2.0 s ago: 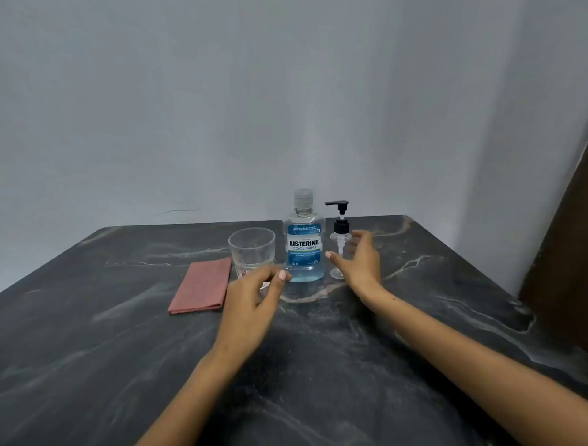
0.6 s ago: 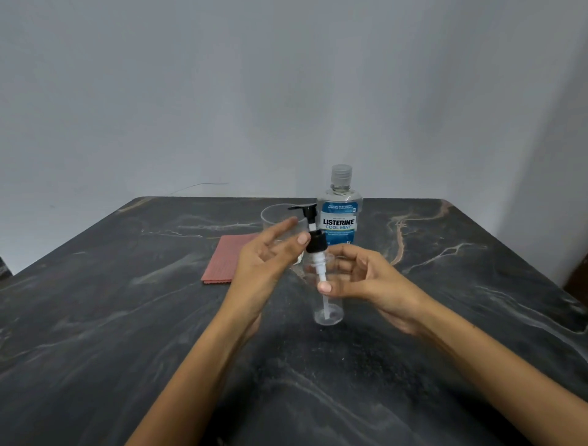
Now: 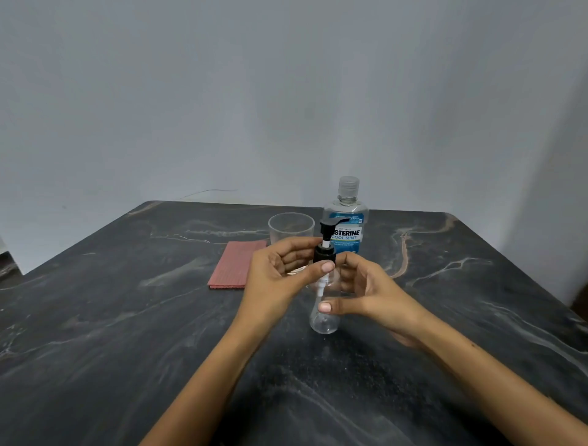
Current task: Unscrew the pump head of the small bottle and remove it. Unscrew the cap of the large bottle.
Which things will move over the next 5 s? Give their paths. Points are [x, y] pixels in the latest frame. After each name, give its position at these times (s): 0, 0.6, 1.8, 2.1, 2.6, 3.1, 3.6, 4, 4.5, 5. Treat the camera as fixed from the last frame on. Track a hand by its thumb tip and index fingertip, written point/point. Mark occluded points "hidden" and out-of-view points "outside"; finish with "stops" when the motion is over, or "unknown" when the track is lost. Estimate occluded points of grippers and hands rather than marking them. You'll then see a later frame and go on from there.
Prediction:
black pump head with white tube: [324, 255] [309, 185] [278, 298] [277, 299] [285, 300] [285, 300] [285, 300] [285, 300] [285, 300] hidden
Listerine mouthwash bottle: [345, 234] [345, 234] [345, 234] [345, 234] [345, 234] [344, 232] [372, 274] [369, 282] stops
translucent bottle cap: [348, 187] [348, 187] [348, 187] [348, 187] [348, 187] [348, 187] [382, 216] [384, 221] [383, 220] [381, 199]
left hand: [330, 266]/[325, 238] [324, 196]/[305, 177] [293, 298]/[275, 292] [295, 295]/[272, 290] [282, 257]/[282, 257] [292, 238]/[295, 238] [343, 195]/[344, 190] [383, 226]/[385, 203] [384, 224]/[370, 196] [402, 204]/[381, 178]
right hand: [320, 310]/[319, 271] [323, 315]/[322, 272] [309, 318]/[311, 276] [307, 322]/[308, 277] [366, 254]/[376, 243] [339, 227]/[363, 207] [374, 269]/[387, 233] [373, 274]/[383, 234] stops

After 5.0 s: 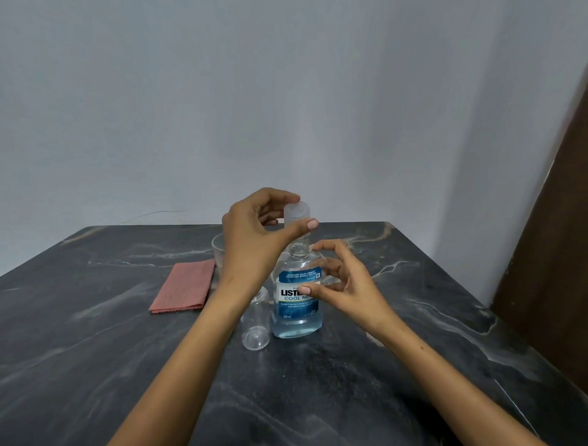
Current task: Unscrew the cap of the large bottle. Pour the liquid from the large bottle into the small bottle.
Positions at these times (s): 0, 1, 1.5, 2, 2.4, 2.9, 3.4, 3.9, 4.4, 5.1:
Listerine mouthwash bottle: [298, 292] [297, 292] [297, 292] [297, 291] [298, 287] [310, 285] [315, 281] [315, 275] [318, 269] [318, 265]
translucent bottle cap: [297, 216] [323, 296] [332, 351] stops
left hand: [318, 219]/[300, 198] [262, 277]/[271, 280] [248, 273]/[233, 259] [270, 303]/[249, 271] [266, 303]/[247, 284] [267, 305]/[249, 285] [266, 304]/[250, 283] [265, 306]/[250, 283] [266, 308]/[251, 283] [267, 309]/[252, 276]
right hand: [300, 284]/[310, 247] [315, 309]/[311, 281] [315, 335]/[327, 303] [293, 294]/[304, 248] [293, 290]/[296, 239] [307, 288]/[275, 240] [314, 284]/[270, 251] [312, 281]/[265, 253] [314, 276]/[265, 252] [315, 272]/[263, 250]

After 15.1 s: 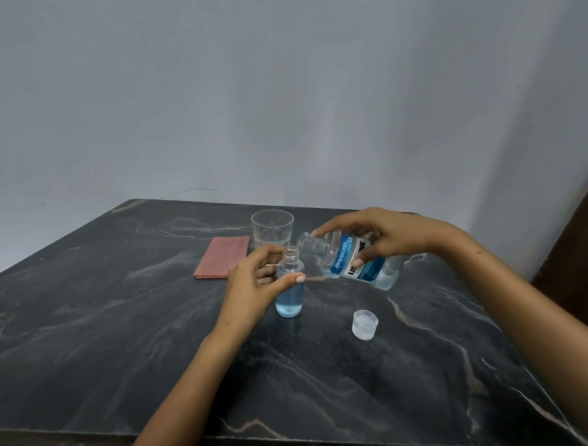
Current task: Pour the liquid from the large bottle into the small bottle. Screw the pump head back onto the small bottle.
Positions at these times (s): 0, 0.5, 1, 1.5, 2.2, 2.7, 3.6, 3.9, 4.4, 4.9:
small clear plastic bottle: [289, 283] [290, 283] [289, 284] [287, 284] [287, 286] [286, 284] [287, 289] [288, 287] [284, 288] [279, 289]
black pump head with white tube: hidden hidden hidden [262, 286] [259, 248] [259, 170] [290, 253] [288, 254] [284, 254] [280, 253]
Listerine mouthwash bottle: [355, 257] [340, 261] stops
left hand: [306, 277]/[294, 251] [305, 278]/[294, 250] [303, 278]/[291, 251] [260, 243]/[273, 249] [273, 249]/[262, 239] [268, 175]/[255, 159] [315, 257]/[292, 242] [296, 265]/[295, 246] [301, 267]/[299, 249] [299, 257]/[287, 243]
right hand: [353, 260]/[313, 232] [340, 264]/[347, 229] [363, 262]/[390, 237] [275, 286]/[291, 254] [274, 288]/[288, 261] [273, 287]/[288, 261] [275, 288]/[289, 262] [273, 290]/[289, 257] [271, 293]/[288, 264] [267, 293]/[283, 262]

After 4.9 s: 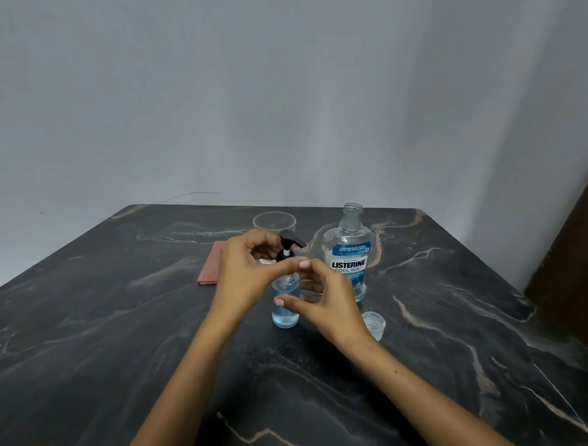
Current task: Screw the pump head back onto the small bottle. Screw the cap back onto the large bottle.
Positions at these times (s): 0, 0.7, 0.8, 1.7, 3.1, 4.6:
small clear plastic bottle: [286, 294] [283, 294] [282, 294] [264, 288] stops
black pump head with white tube: [286, 258] [282, 260] [280, 259] [263, 256] stops
translucent bottle cap: [374, 326] [374, 326] [374, 326] [374, 326] [377, 216] [351, 215]
left hand: [305, 261]/[292, 247] [295, 266]/[287, 250] [300, 263]/[285, 253] [256, 268]/[246, 243] [349, 259]/[339, 232] [347, 260]/[338, 228]
right hand: [273, 298]/[288, 266] [271, 299]/[286, 269] [269, 298]/[286, 270] [248, 298]/[271, 255] [370, 230]/[376, 203] [356, 222]/[339, 196]

